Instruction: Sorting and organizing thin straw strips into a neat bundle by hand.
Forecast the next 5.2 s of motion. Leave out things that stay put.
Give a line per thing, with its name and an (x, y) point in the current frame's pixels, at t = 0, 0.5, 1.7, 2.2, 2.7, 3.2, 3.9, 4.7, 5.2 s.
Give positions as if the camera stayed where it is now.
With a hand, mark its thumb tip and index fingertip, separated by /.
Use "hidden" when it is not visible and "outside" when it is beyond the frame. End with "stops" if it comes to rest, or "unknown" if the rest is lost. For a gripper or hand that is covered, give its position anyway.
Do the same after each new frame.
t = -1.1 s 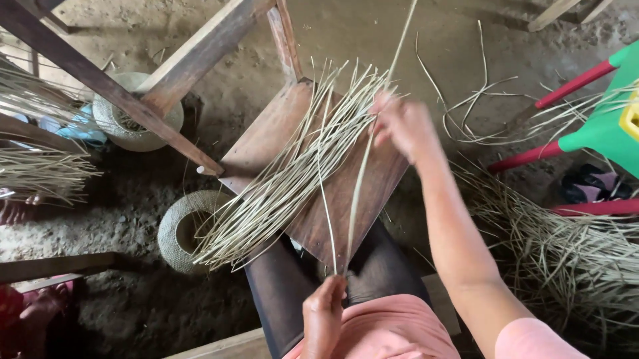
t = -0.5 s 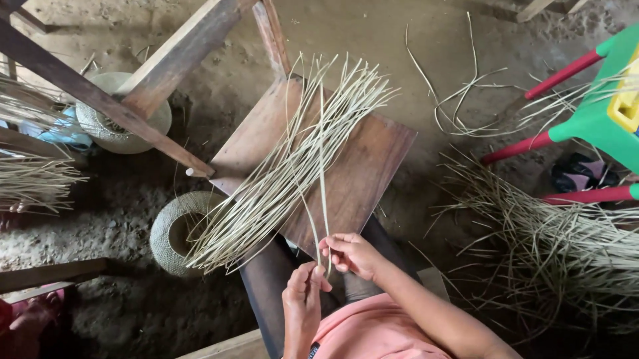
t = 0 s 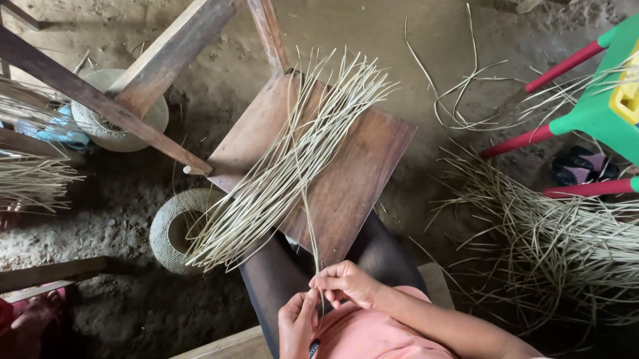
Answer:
bundle of straw strips: (287, 170) (287, 170) (287, 170) (299, 158) (294, 171) stops
thin split straw strip: hidden hidden hidden hidden hidden outside (32, 208) (221, 267) (264, 223)
left hand: (313, 291)/(319, 307) (289, 326)/(297, 334) (191, 234)/(175, 236) (245, 206)/(241, 223) (74, 202)/(66, 199) (42, 197)/(45, 194) (296, 235)/(289, 246) (324, 242)/(299, 232) (312, 268)/(325, 249)
right hand: (315, 281)/(311, 286) (290, 284)/(288, 287) (321, 170)/(319, 185) (300, 230)/(300, 234) (300, 226)/(296, 233) (296, 223)/(294, 230) (275, 232)/(262, 233) (321, 212)/(318, 219) (300, 232)/(291, 241)

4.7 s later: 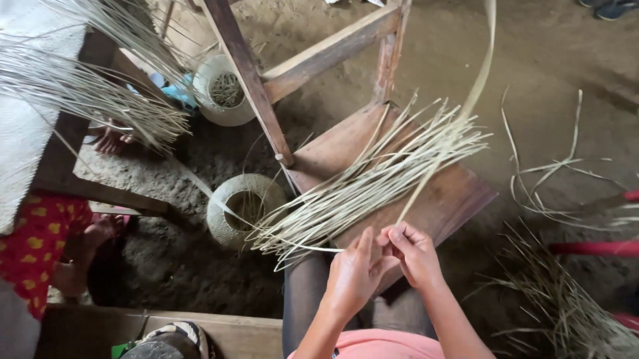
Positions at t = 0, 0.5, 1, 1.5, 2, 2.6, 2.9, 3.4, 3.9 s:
thin split straw strip: (290, 243) (336, 220) (435, 206) (409, 228) (410, 235) (425, 223) (412, 224) (394, 233) (403, 243)
left hand: (389, 257)/(369, 239) (365, 278)/(383, 266) (376, 347)/(371, 338) unknown
right hand: (390, 231)/(384, 237) (369, 240)/(353, 246) (427, 204)/(418, 218) (413, 209)/(406, 220) (459, 190)/(440, 198) (390, 270)/(384, 278) (390, 260)/(384, 274) (368, 289)/(362, 296) (362, 285)/(355, 290)

